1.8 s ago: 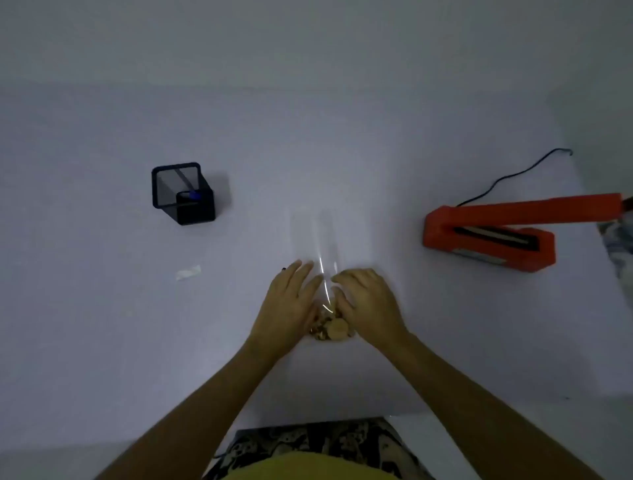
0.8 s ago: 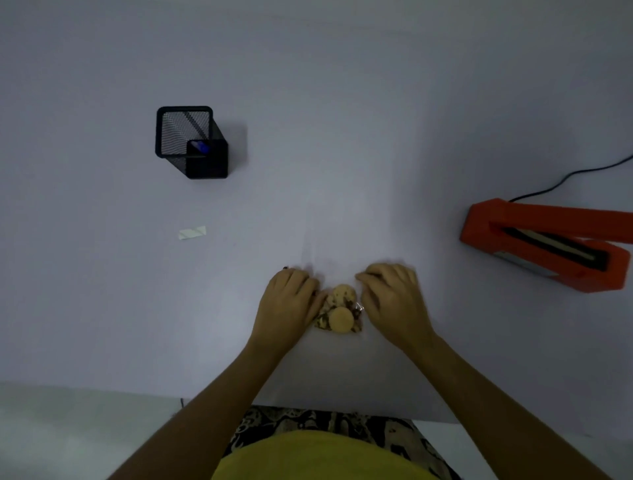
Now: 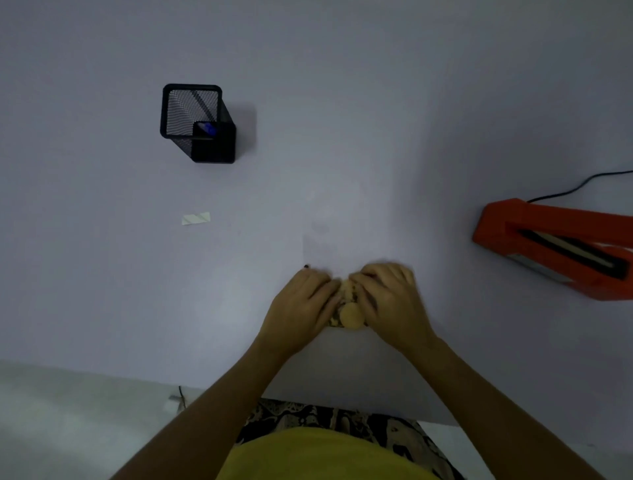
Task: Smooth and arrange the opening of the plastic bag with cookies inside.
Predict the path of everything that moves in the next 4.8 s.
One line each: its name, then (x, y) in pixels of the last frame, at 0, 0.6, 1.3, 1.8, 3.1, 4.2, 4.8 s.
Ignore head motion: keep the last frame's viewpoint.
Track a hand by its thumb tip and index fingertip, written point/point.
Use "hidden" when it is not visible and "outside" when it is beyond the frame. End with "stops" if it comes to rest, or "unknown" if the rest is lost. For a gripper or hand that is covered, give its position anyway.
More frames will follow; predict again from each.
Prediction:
left hand: (337, 293)/(335, 282) (331, 304)/(332, 281) (324, 300)/(329, 277) (325, 301)/(329, 277) (333, 298)/(325, 269) stops
right hand: (361, 285)/(357, 281) (365, 287)/(345, 252) (339, 242)/(321, 208) (333, 247)/(308, 220) (360, 212)/(351, 185) (385, 309)/(369, 272) (379, 226)/(365, 197)

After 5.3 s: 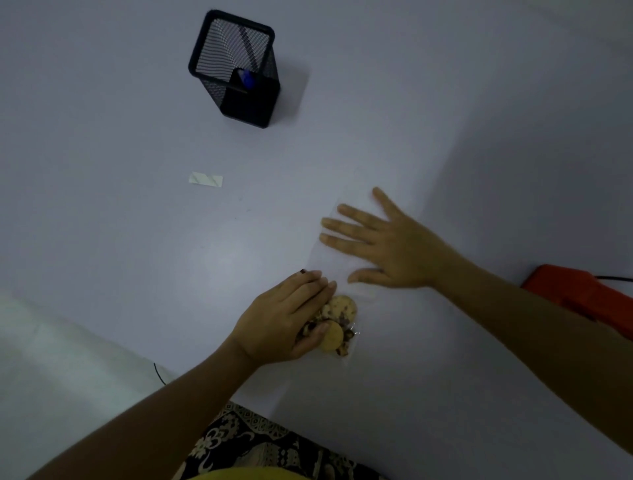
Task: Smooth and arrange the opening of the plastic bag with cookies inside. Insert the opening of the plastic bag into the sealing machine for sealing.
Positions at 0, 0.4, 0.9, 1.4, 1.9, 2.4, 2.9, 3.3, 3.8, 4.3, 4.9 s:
clear plastic bag of cookies: (344, 278) (347, 278) (347, 281) (345, 286) (350, 286) (350, 280) (375, 302) (459, 384) (557, 435) (561, 424) (553, 421)
left hand: (328, 318)/(329, 281) (327, 320)/(328, 283) (326, 319)/(328, 284) (328, 319)/(330, 285) (331, 305)/(332, 271) (337, 246)/(321, 225) (352, 261)/(359, 270) (465, 334)/(458, 332) (564, 387)/(564, 395) (567, 369)/(564, 376) (591, 370)/(578, 381)
right hand: (347, 275)/(326, 230) (376, 187)/(381, 148) (368, 227)/(365, 195) (364, 285)/(403, 258) (374, 289)/(400, 267) (374, 292)/(401, 268) (415, 292)/(424, 282) (525, 396)/(515, 385) outside/(621, 445) outside/(615, 426) (621, 429)/(602, 421)

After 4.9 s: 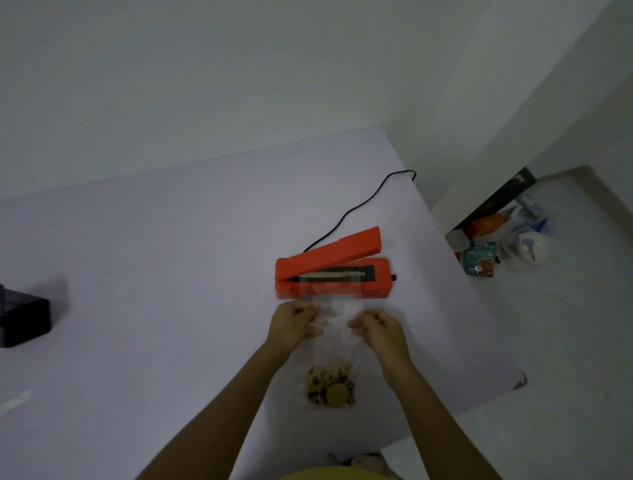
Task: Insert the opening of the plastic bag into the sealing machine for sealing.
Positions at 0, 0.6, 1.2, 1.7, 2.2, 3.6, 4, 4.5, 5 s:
left hand: (315, 302)/(323, 311) (316, 300)/(322, 309) (318, 300)/(323, 309) (318, 302)/(325, 309) (319, 302)/(325, 311) (325, 357)/(322, 356) stops
right hand: (362, 315)/(355, 319) (363, 312)/(355, 318) (393, 244)/(397, 239) (383, 236)/(384, 231) (392, 247)/(392, 244) (388, 267)/(391, 268) stops

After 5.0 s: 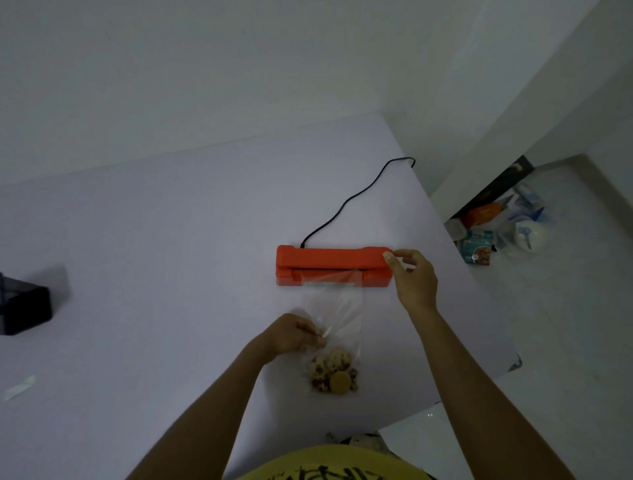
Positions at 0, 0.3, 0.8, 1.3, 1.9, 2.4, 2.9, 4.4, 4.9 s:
clear plastic bag of cookies: (333, 334) (333, 333) (332, 330) (333, 332) (333, 331) (337, 316) (329, 309) (221, 347) (204, 346)
red heat sealer with hinged arm: (335, 265) (336, 264) (297, 257) (291, 260) (309, 258) (306, 256) (303, 258) (314, 260) (314, 260)
left hand: (323, 343)/(321, 340) (324, 331)/(325, 328) (312, 304)/(316, 305) (311, 297)/(315, 300) (300, 283)/(288, 245) (299, 283)/(293, 252) (299, 284)/(293, 251) (188, 389)/(201, 386) (160, 350)/(146, 324)
right hand: (386, 252)/(392, 255) (398, 243)/(397, 245) (307, 200)/(273, 188) (284, 216)/(267, 183) (352, 283)/(349, 290) (360, 269)/(352, 275) (348, 264)/(341, 264) (229, 311)/(226, 308) (198, 307)/(211, 280)

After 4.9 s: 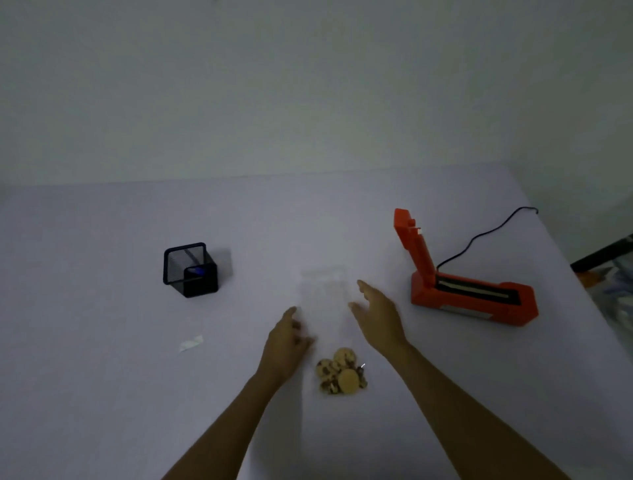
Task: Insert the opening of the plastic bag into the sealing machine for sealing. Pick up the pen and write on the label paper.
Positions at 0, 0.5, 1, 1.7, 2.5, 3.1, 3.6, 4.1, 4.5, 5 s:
blue marker pen: (196, 271) (196, 271) (196, 271) (197, 263) (59, 128) outside outside (200, 321) (212, 379) (211, 381)
small blue pen cap: hidden hidden hidden hidden outside outside outside (96, 318) (137, 329) (139, 330)
left hand: (313, 336)/(298, 311) (303, 360)/(303, 328) (228, 295)/(211, 267) (161, 299)/(156, 273) (8, 183)/(7, 170) outside outside (97, 320)/(102, 325) (143, 332)/(138, 331) (167, 346)/(172, 339)
right hand: (351, 304)/(359, 283) (346, 335)/(351, 309) (271, 301)/(284, 273) (195, 261)/(204, 258) outside outside outside (158, 312)/(161, 314) (205, 378)/(191, 364) (201, 374)/(192, 360)

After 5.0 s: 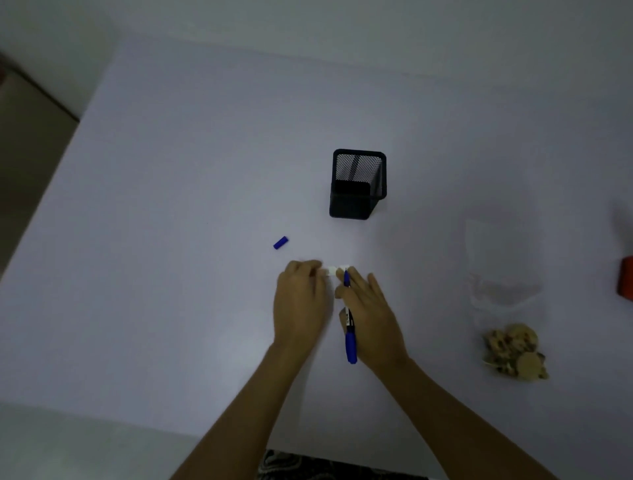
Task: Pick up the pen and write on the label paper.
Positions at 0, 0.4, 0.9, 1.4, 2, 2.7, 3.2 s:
blue marker pen: (349, 318) (349, 318) (349, 318) (346, 288) (357, 269) (354, 271) (348, 276)
left hand: (320, 271)/(319, 262) (329, 267)/(328, 262) (331, 265)/(335, 255) (327, 263)/(328, 253) (330, 238)/(338, 253) (335, 262)/(341, 275) (332, 284)/(333, 264)
right hand: (341, 308)/(336, 291) (339, 308)/(336, 285) (337, 307)/(337, 289) (337, 277)/(343, 274) (342, 256)/(348, 260) (354, 263)/(349, 260) (348, 268)/(343, 266)

